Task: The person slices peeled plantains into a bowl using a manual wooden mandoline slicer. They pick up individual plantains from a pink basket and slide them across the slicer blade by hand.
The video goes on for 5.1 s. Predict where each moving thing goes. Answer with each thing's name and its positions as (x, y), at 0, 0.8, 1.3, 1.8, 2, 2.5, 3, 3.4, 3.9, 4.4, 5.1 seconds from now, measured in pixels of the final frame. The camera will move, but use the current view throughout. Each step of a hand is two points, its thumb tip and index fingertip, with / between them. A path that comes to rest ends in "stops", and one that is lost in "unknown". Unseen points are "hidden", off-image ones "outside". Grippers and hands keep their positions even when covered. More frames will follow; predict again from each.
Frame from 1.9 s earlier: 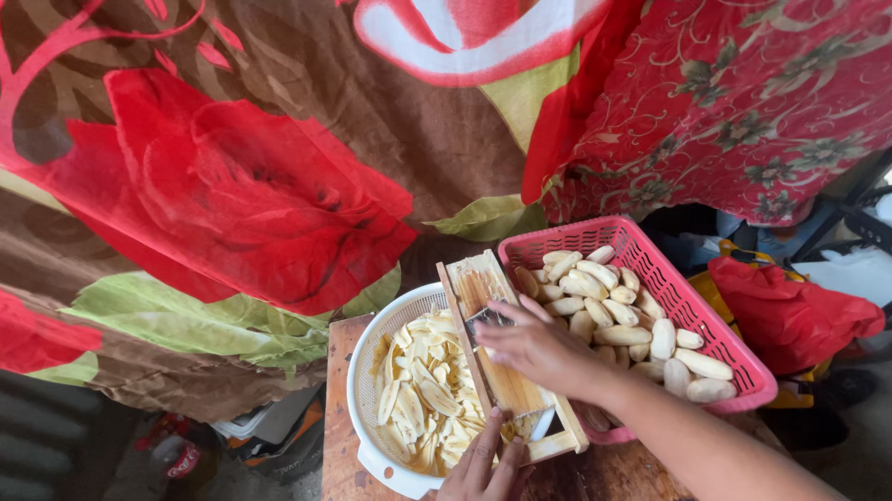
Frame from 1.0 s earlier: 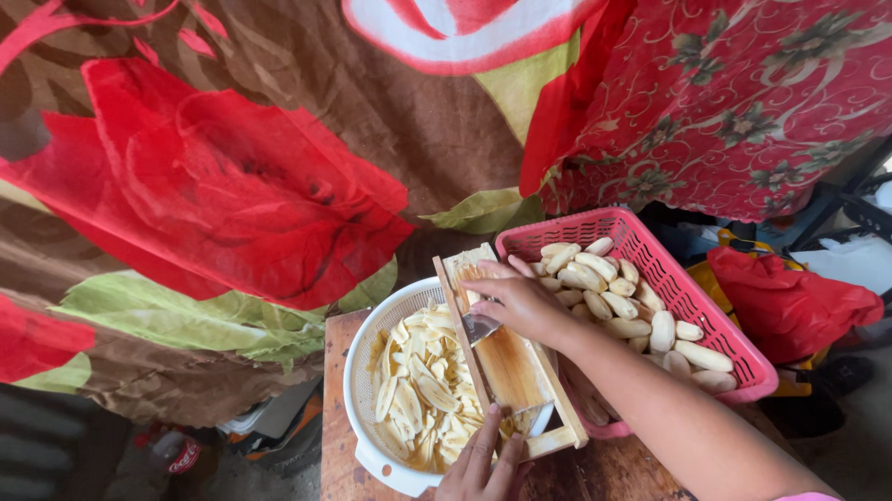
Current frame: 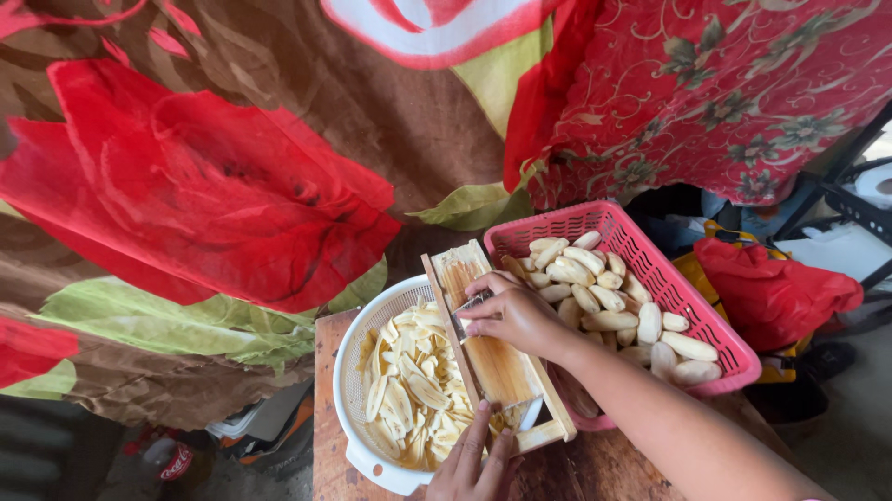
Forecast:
wooden mandoline slicer: (496, 348) (497, 352) (495, 351) (497, 350) (497, 351) (491, 353) (493, 352) (493, 350) (492, 352) (497, 351) (472, 357)
small peeled plantain piece: (468, 326) (492, 348) (480, 322) (480, 362) (478, 347) (466, 318) (477, 336) (471, 343) (472, 322) (486, 326) hidden
left hand: (513, 455)/(501, 435) (513, 461)/(502, 437) (513, 458)/(501, 436) (514, 457)/(502, 436) (515, 462)/(502, 438) (510, 459)/(499, 437) (513, 459)/(500, 439) (513, 455)/(499, 435) (513, 457)/(499, 436) (515, 456)/(502, 437) (469, 457)/(459, 435)
right hand: (471, 336)/(462, 318) (497, 363)/(483, 343) (486, 333)/(476, 315) (485, 371)/(471, 353) (484, 360)/(473, 342) (467, 320)/(458, 303) (482, 344)/(471, 329) (479, 354)/(468, 338) (471, 324)/(465, 310) (482, 330)/(479, 319) (465, 241)/(468, 240)

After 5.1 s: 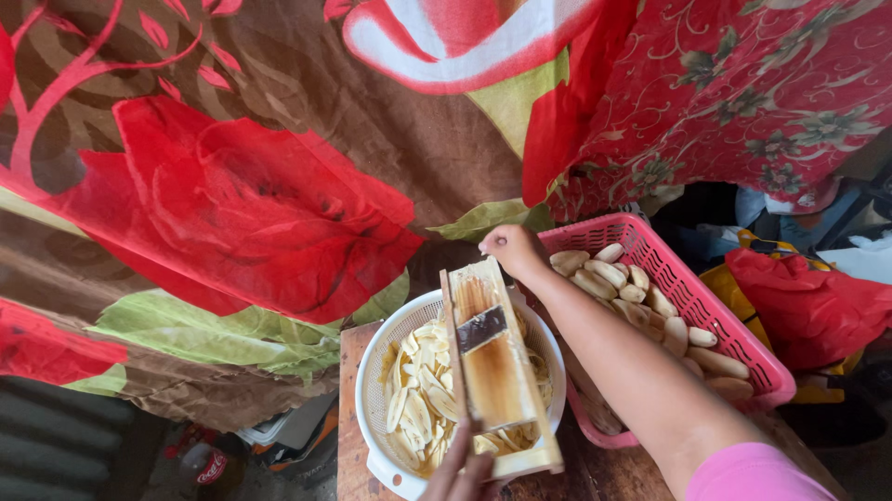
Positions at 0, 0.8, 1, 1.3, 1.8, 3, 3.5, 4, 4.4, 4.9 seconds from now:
wooden mandoline slicer: (493, 365) (416, 342) (427, 351) (465, 362) (500, 368) (507, 361) (513, 363) stops
peeled plantain: hidden hidden hidden hidden (595, 347) hidden (512, 380) (491, 312) (486, 320) (514, 371)
left hand: (491, 465)/(481, 443) (373, 461)/(365, 432) (394, 469)/(382, 441) (454, 467)/(442, 444) (509, 463)/(498, 439) (546, 467)/(532, 440) (560, 473)/(542, 450) stops
right hand: (485, 249)/(488, 248) outside/(460, 474) (561, 479)/(526, 460) (602, 353)/(590, 341) (596, 370)/(593, 341) (529, 425)/(509, 387) (527, 412)/(511, 370) (493, 333)/(487, 311) (489, 339)/(478, 314) (525, 404)/(513, 371)

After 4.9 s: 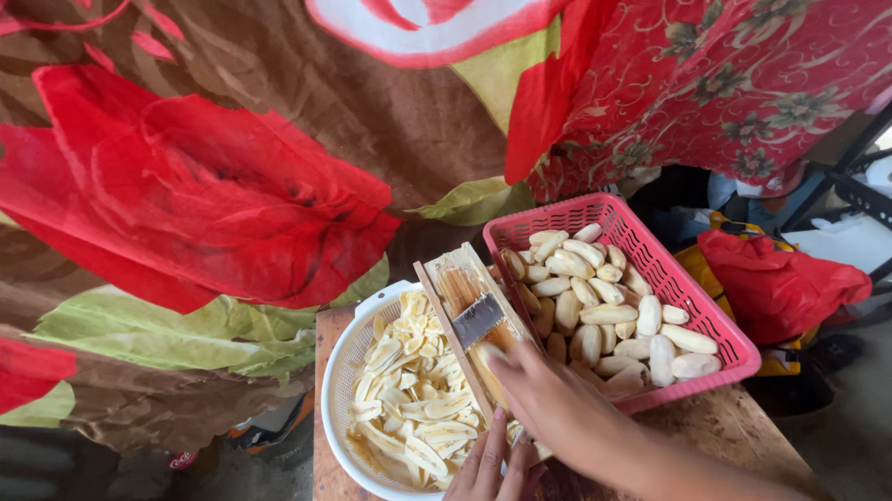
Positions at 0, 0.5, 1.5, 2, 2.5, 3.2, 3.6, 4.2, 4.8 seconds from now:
peeled plantain: (492, 359) (504, 385) (471, 283) (467, 277) (478, 318) (465, 276) (505, 377) (508, 372) (499, 350)
right hand: (503, 393)/(492, 359) (517, 417)/(499, 379) (474, 300)/(469, 292) (470, 290)/(464, 282) (489, 340)/(487, 329) (471, 281)/(478, 291) (522, 410)/(504, 378) (522, 403)/(494, 366) (514, 379)/(491, 348)

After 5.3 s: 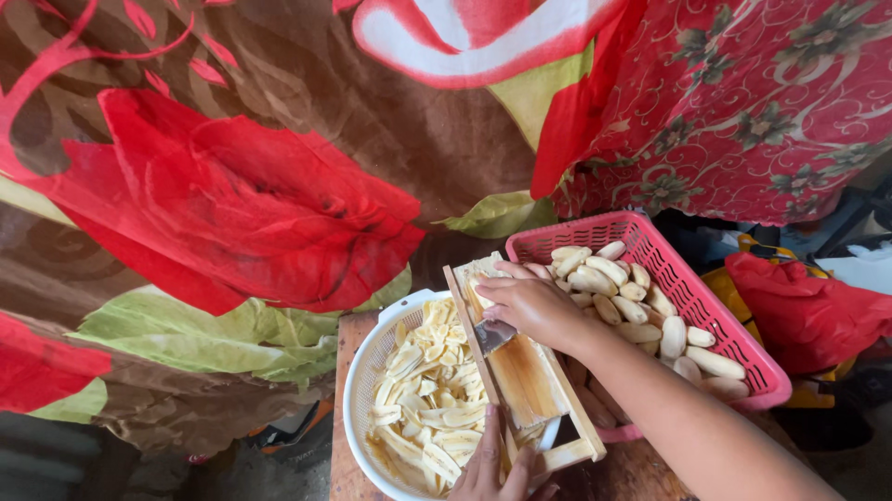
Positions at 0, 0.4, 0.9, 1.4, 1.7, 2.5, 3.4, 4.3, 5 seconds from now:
wooden mandoline slicer: (520, 362) (516, 358) (522, 364) (521, 366) (524, 364) (524, 362) (522, 364) (525, 370) (454, 366)
peeled plantain: (486, 296) (498, 349) (485, 295) (487, 294) (487, 294) (499, 368) (493, 392) (479, 309) (462, 288)
left hand: (550, 477)/(523, 443) (556, 474)/(519, 454) (552, 474)/(521, 451) (553, 470)/(519, 451) (543, 456)/(520, 451) (557, 472)/(523, 451) (557, 470)/(524, 451) (556, 477)/(517, 453) (423, 474)/(407, 452)
right hand: (489, 316)/(479, 293) (508, 373)/(493, 346) (499, 315)/(497, 299) (497, 243)/(497, 240) (487, 263)/(482, 256) (522, 415)/(500, 373) (516, 383)/(506, 363) (497, 319)/(481, 298) (500, 357)/(486, 330)

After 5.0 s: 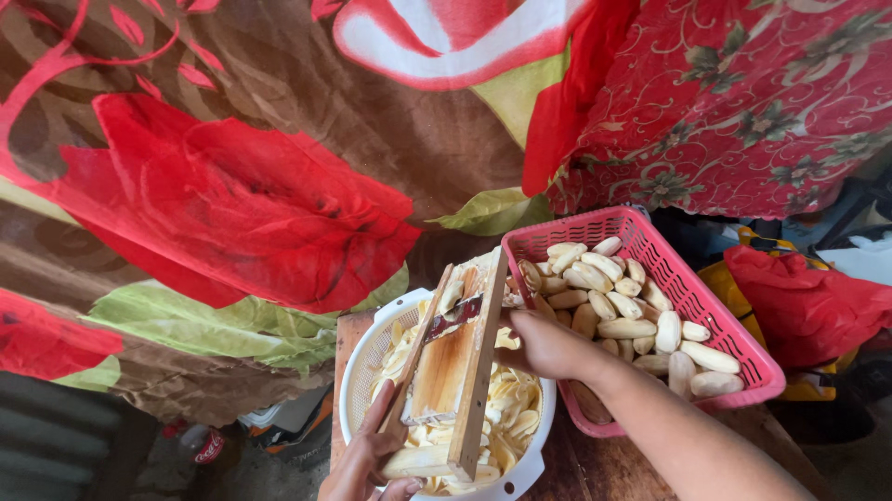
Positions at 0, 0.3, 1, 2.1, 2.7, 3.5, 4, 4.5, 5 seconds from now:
wooden mandoline slicer: (446, 365) (435, 355) (427, 347) (428, 345) (480, 378) (501, 355) stops
peeled plantain: (450, 295) (450, 295) (450, 295) (450, 295) (450, 295) (477, 367) (494, 395) stops
left hand: (415, 471)/(401, 450) (404, 472)/(389, 447) (400, 464)/(384, 440) (405, 456)/(386, 437) (483, 459)/(465, 461) (534, 456)/(497, 443) (530, 453)/(496, 446) (504, 436)/(494, 446) (541, 457)/(497, 453)
right hand: (492, 355)/(479, 328) (484, 349)/(466, 331) (489, 327)/(484, 327) (488, 335)/(506, 336) (546, 494)/(519, 483) (488, 385)/(463, 354) (502, 356)/(496, 350) (495, 349)/(491, 346) (500, 349)/(492, 341)

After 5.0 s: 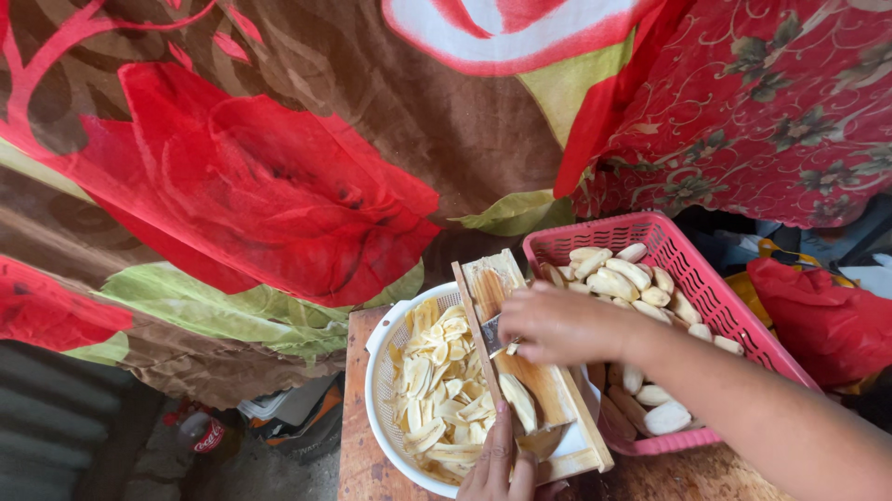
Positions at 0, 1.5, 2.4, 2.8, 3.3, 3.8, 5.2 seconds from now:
peeled plantain: (519, 401) (520, 373) (516, 367) (498, 315) (510, 341) (530, 382) (510, 337)
left hand: (560, 469)/(515, 462) (562, 472)/(523, 463) (554, 465)/(523, 458) (565, 474)/(525, 461) (559, 470)/(524, 459) (527, 450)/(518, 458) (557, 472)/(523, 458)
right hand: (525, 354)/(516, 345) (529, 402)/(514, 359) (522, 394)/(507, 355) (504, 341)/(490, 313) (515, 369)/(502, 336) (536, 404)/(513, 371) (519, 347)/(501, 321)

